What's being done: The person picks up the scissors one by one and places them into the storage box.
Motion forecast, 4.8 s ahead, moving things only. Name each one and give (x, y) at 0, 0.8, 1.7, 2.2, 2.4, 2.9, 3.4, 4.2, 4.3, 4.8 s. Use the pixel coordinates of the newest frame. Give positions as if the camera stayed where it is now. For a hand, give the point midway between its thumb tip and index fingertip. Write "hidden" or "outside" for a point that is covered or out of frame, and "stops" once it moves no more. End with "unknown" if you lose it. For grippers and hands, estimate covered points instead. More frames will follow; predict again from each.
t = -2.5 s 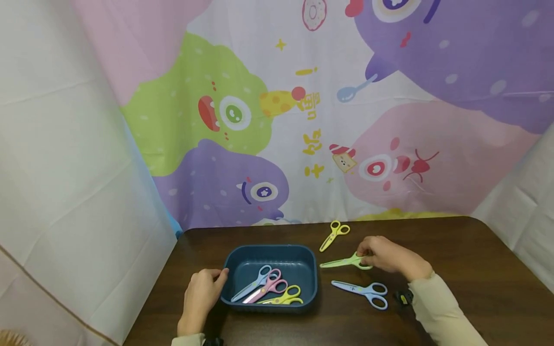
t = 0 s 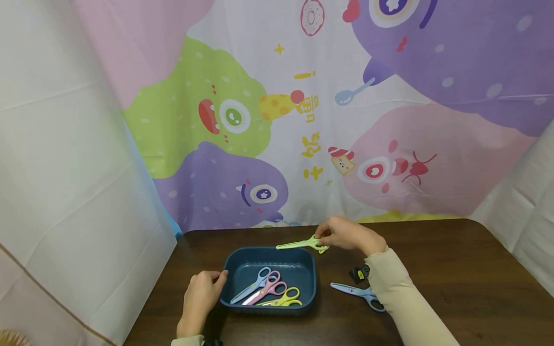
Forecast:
light green scissors: (306, 243) (294, 252) (282, 262) (280, 266) (278, 268) (275, 272) (272, 277) (271, 283) (271, 284) (273, 287)
right hand: (312, 240) (301, 247) (290, 256) (287, 259) (285, 260) (283, 264) (280, 267) (278, 272) stops

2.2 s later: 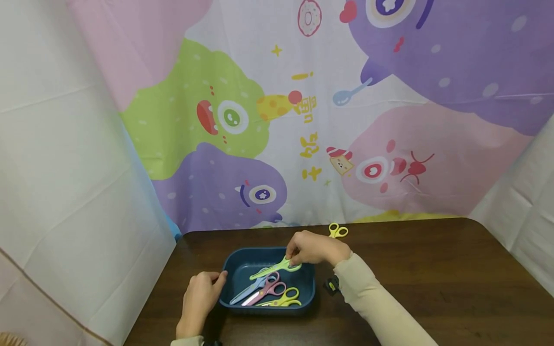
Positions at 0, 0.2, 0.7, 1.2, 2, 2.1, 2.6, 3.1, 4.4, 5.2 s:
light green scissors: (279, 266) (277, 268) (274, 273) (271, 277) (270, 283) (270, 284) (272, 287) (273, 289) (275, 294) (279, 298)
right hand: (286, 260) (284, 261) (282, 264) (279, 267) (277, 273) (277, 273) (279, 276) (277, 278) (282, 283) (283, 279)

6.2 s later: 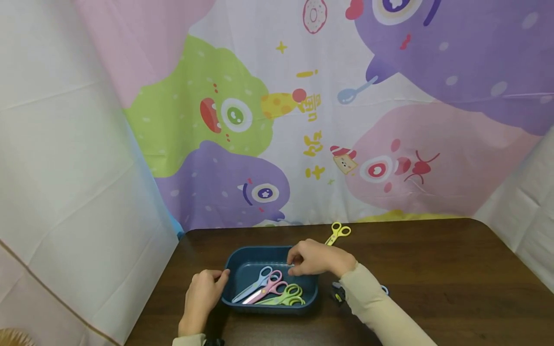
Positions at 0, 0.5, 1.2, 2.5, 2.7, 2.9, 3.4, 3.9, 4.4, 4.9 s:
light blue scissors: (338, 285) (338, 285) (338, 285) (338, 285) (338, 285) (338, 285) (338, 285) (367, 294) (362, 293) (359, 292)
right hand: (286, 265) (291, 261) (306, 257) (350, 265) (354, 266) (359, 269) (364, 283) (368, 289) (364, 290) (363, 288)

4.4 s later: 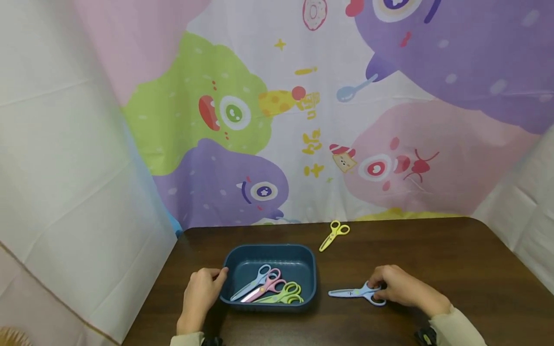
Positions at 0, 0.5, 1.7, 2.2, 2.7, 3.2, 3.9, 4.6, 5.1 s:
light blue scissors: (360, 292) (358, 292) (355, 278) (350, 266) (350, 259) (347, 251) (331, 249) (317, 251) (314, 253)
right hand: (363, 289) (362, 287) (356, 270) (351, 257) (351, 249) (348, 242) (333, 241) (321, 243) (317, 245)

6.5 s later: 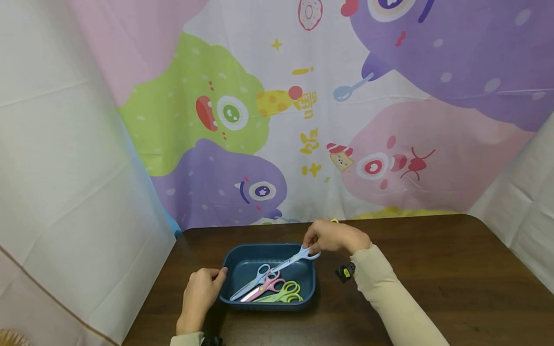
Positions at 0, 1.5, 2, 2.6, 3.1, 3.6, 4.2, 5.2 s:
light blue scissors: (298, 257) (287, 256) (284, 258) (278, 262) (274, 266) (269, 271) (266, 276) (268, 283)
right hand: (304, 247) (293, 245) (289, 247) (284, 251) (280, 256) (275, 261) (272, 264) (274, 272)

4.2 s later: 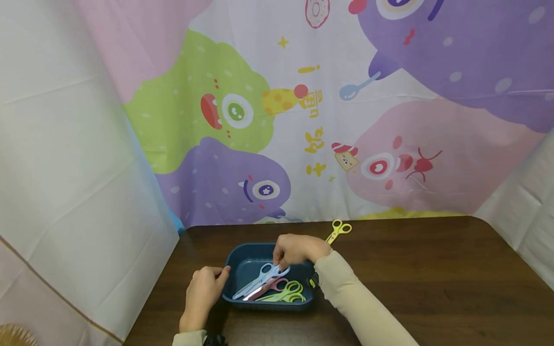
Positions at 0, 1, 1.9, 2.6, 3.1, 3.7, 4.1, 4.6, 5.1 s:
light blue scissors: (269, 275) (270, 282) (276, 286) stops
right hand: (275, 264) (277, 271) (283, 274) (280, 259) (288, 242) (302, 230) (306, 229) (317, 223) (329, 227)

